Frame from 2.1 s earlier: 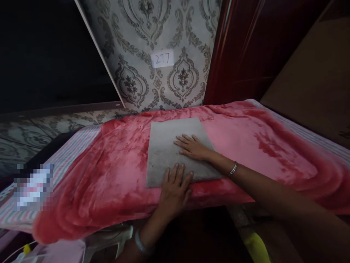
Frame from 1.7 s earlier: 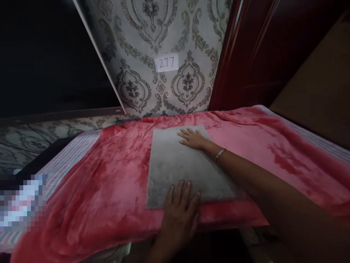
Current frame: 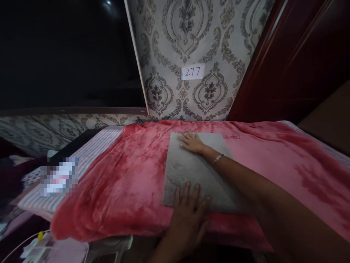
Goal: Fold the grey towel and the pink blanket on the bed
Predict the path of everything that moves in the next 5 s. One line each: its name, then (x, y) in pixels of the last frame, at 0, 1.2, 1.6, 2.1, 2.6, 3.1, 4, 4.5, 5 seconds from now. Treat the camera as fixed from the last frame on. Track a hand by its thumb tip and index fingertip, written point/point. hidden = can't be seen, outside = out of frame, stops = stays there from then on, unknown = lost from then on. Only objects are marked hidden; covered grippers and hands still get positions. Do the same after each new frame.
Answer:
left hand: (202, 219)/(208, 198) (192, 212)/(197, 194) (188, 204)/(195, 191) (232, 167)/(236, 162) (222, 141)/(222, 135) (225, 147)/(225, 143) (201, 140)/(202, 135) (202, 148)/(205, 144) (186, 152)/(190, 144)
right hand: (179, 147)/(177, 139) (167, 144)/(165, 136) (211, 188)/(204, 170) (213, 195)/(207, 176) (214, 198)/(207, 175) (215, 195)/(208, 176) (200, 191)/(192, 174) (197, 189)/(189, 175) (178, 198)/(169, 182)

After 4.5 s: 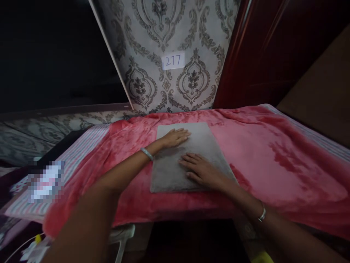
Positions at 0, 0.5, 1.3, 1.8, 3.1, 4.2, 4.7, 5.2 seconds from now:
left hand: (187, 137)/(190, 133) (174, 142)/(177, 135) (187, 135)/(188, 129) (205, 138)/(208, 132) (185, 188)/(191, 178) (187, 198)/(186, 193) (174, 172)/(170, 161) unknown
right hand: (183, 175)/(175, 163) (166, 185)/(157, 172) (173, 179)/(165, 168) (192, 181)/(183, 166) (208, 188)/(196, 172) (200, 173)/(190, 165) (200, 180)/(191, 168) (226, 165)/(227, 153)

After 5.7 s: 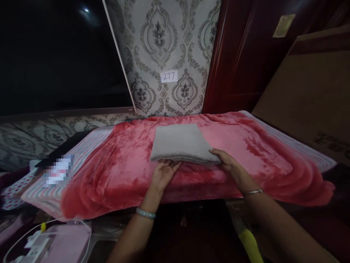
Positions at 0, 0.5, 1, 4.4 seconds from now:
left hand: (168, 163)/(166, 158) (155, 151)/(161, 147) (157, 155)/(162, 150) outside

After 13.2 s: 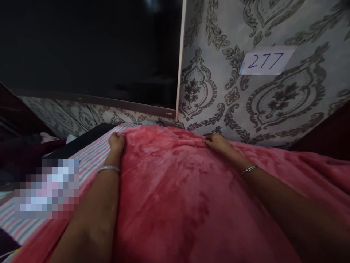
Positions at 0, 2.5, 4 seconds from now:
pink blanket: (224, 201) (228, 208) (242, 203)
left hand: (123, 134)/(122, 134) (238, 179)/(236, 166) (269, 193)/(263, 177)
right hand: (205, 141)/(204, 141) outside outside

